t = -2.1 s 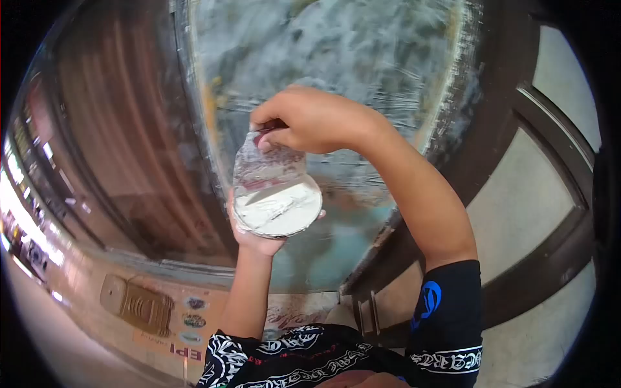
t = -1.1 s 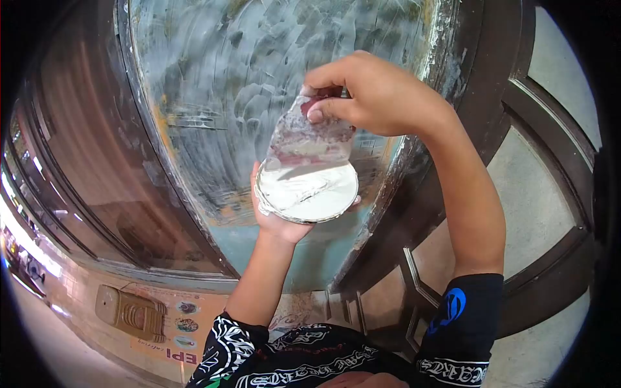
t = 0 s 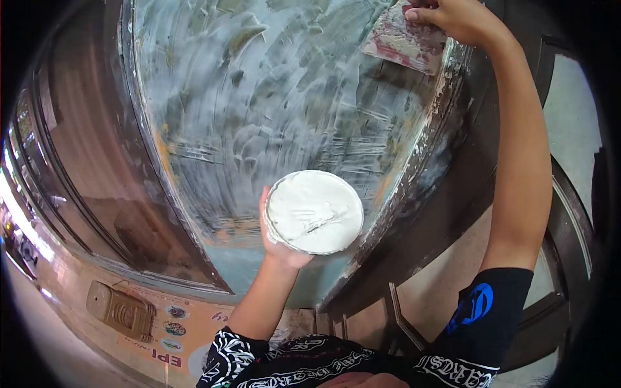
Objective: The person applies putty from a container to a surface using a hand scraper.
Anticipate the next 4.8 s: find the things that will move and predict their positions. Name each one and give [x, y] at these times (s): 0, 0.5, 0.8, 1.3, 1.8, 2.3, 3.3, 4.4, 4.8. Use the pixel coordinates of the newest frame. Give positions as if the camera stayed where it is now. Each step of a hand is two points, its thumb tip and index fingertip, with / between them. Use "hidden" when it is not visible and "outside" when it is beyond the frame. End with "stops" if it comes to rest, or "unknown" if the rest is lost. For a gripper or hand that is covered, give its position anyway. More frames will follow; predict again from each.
round tub of white putty: [313, 212] [307, 212] [302, 211] [295, 208] [288, 208] [282, 204] [272, 201] [281, 204] [275, 205]
putty-stained hand scraper: [406, 40] [399, 21] [395, 31] [408, 3] [411, 6] [400, 26] [387, 67] [383, 106] [390, 62]
left hand: [266, 189]/[311, 176] [256, 191]/[300, 174] [253, 191]/[295, 175] [246, 190]/[288, 172] [243, 189]/[283, 173] [236, 187]/[275, 170] [227, 184]/[267, 167] [234, 187]/[274, 171] [231, 187]/[266, 171]
right hand: [410, 17]/[417, 16] outside [401, 5]/[399, 1] outside outside outside [397, 42]/[400, 35] [391, 83]/[387, 71] [392, 64]/[391, 53]

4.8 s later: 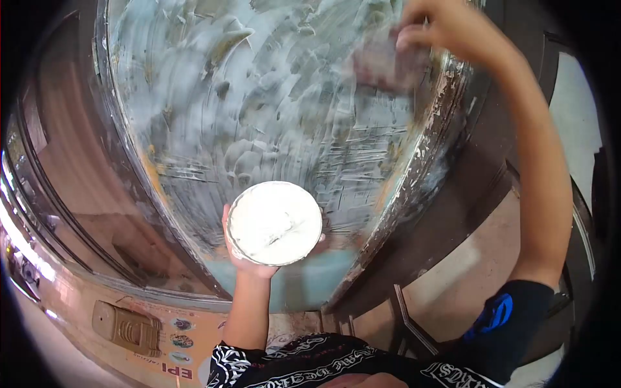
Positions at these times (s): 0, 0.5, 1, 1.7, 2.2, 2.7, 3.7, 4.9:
round tub of white putty: [275, 223] [270, 220] [258, 225] [255, 231] [251, 234] [257, 242] [250, 241] [258, 237]
putty-stained hand scraper: [390, 64] [420, 12] [354, 180] [349, 224] [414, 22] [374, 129] [403, 66] [442, 20]
left hand: [226, 208]/[262, 188] [221, 207]/[255, 186] [210, 216]/[243, 192] [206, 219]/[243, 195] [204, 223]/[242, 200] [208, 232]/[245, 208] [202, 228]/[243, 203] [211, 221]/[254, 200]
right hand: [393, 66]/[391, 53] outside [369, 169]/[370, 166] [363, 215]/[365, 215] [431, 14]/[426, 7] [389, 115]/[387, 108] [428, 62]/[435, 53] [455, 12]/[445, 4]

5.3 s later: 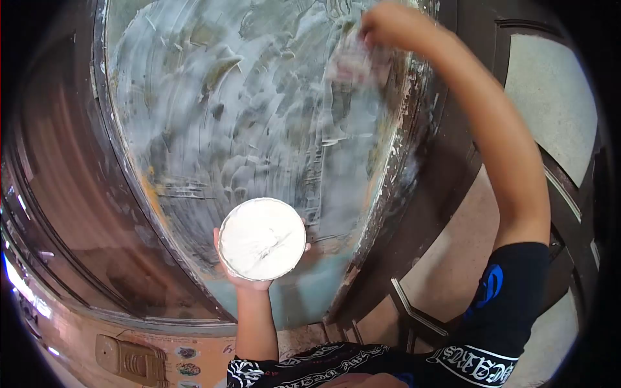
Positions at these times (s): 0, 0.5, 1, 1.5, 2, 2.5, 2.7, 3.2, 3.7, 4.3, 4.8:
round tub of white putty: [262, 239] [254, 236] [256, 233] [261, 234] [257, 235] [252, 240] [255, 241] [254, 244] [252, 247] [251, 250] [248, 246]
putty-stained hand scraper: [358, 60] [355, 125] [359, 118] [352, 117] [345, 139] [367, 52] [349, 168] [371, 97] [377, 54] [338, 191] [378, 40]
left hand: [215, 231]/[254, 205] [209, 226]/[248, 201] [211, 227]/[246, 201] [216, 227]/[252, 201] [209, 228]/[245, 203] [205, 235]/[237, 208] [206, 236]/[241, 209] [207, 236]/[247, 208] [206, 239]/[247, 211] [207, 242]/[246, 216] [202, 243]/[232, 214]
right hand: [376, 43]/[372, 36] [362, 101]/[363, 92] [370, 89]/[366, 79] [365, 90]/[365, 81] [363, 112]/[358, 105] [388, 37]/[388, 33] [361, 144]/[361, 135] [390, 81]/[390, 72] [396, 40]/[395, 35] [350, 178]/[351, 176] [396, 32]/[397, 25]

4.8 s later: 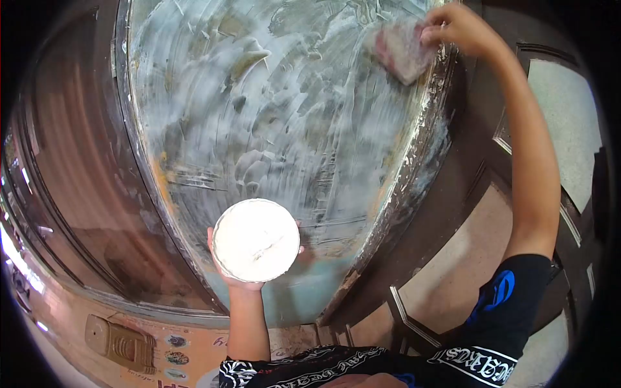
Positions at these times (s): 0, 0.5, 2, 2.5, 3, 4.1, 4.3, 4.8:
round tub of white putty: [255, 241] [259, 242] [239, 338] [256, 327] [245, 318] [252, 317] [251, 317] [245, 319]
putty-stained hand scraper: [404, 50] [419, 15] [257, 278] [274, 274] [283, 289] [265, 302] stops
left hand: [209, 233]/[242, 208] [212, 233]/[245, 210] [201, 322]/[226, 309] [217, 315]/[241, 301] [212, 317]/[231, 298] [219, 313]/[240, 295] [218, 314]/[238, 295] [213, 317]/[232, 298]
right hand: [422, 45]/[423, 39] [434, 4]/[439, 5] [266, 273]/[261, 275] [284, 270]/[279, 270] [295, 280]/[288, 277] [267, 290]/[260, 282] [264, 288]/[258, 280] [262, 287]/[257, 281]

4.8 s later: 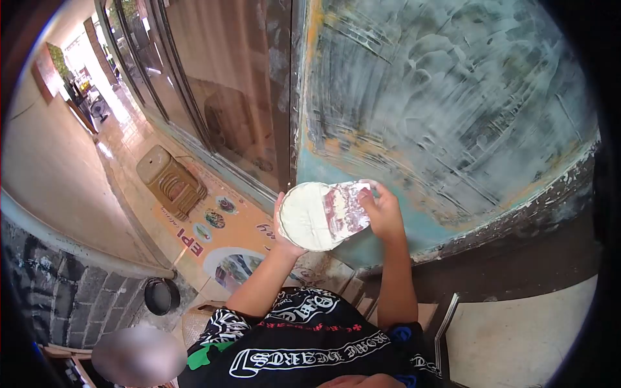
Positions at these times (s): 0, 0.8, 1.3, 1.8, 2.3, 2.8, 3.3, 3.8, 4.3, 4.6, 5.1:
round tub of white putty: [313, 216] [291, 194] [265, 195] [255, 194] [249, 192] [246, 189] [245, 190] [242, 191] [246, 189] [242, 191] [234, 189]
putty-stained hand scraper: [347, 209] [333, 163] [327, 142] [336, 150] [345, 152] [348, 158] [339, 158] [324, 159] [317, 164] [341, 130] [354, 140]
left hand: [282, 192]/[318, 185] [258, 177]/[292, 167] [231, 181]/[266, 168] [223, 178]/[259, 167] [218, 176]/[253, 164] [218, 172]/[256, 162] [213, 175]/[251, 162] [211, 176]/[246, 161] [212, 175]/[247, 162] [211, 178]/[243, 164] [206, 178]/[234, 164]
right hand: [358, 196]/[356, 185] [346, 165]/[347, 164] [333, 154]/[342, 158] [339, 161]/[347, 168] [345, 163]/[354, 169] [348, 169]/[358, 174] [348, 162]/[353, 163] [336, 159]/[343, 160] [329, 163]/[335, 164] [344, 139]/[350, 142] [357, 144]/[366, 149]

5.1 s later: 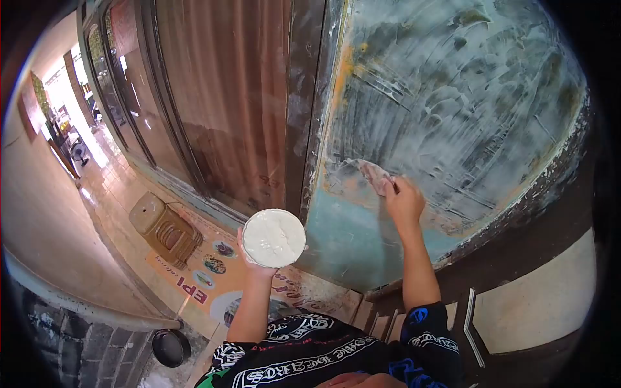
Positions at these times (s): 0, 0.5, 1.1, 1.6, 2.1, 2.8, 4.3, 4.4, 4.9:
round tub of white putty: [274, 238] [279, 238] [277, 240] [284, 242] [276, 239] [293, 238] [301, 280] [301, 285] [308, 296]
putty-stained hand scraper: [376, 178] [383, 179] [356, 202] [363, 206] [364, 198] [356, 203] [390, 224] [413, 211] [423, 218]
left hand: [241, 229]/[271, 213] [245, 229]/[275, 214] [240, 231]/[273, 213] [247, 232]/[281, 219] [241, 229]/[271, 214] [256, 225]/[291, 215] [262, 274]/[288, 255] [263, 279]/[288, 260] [271, 293]/[295, 272]
right hand: [381, 182]/[387, 184] [383, 186]/[388, 190] [365, 202]/[370, 203] [377, 204]/[382, 204] [376, 202]/[381, 203] [367, 206]/[372, 204] [404, 225]/[409, 225] [421, 215]/[426, 216] [433, 221]/[436, 220]

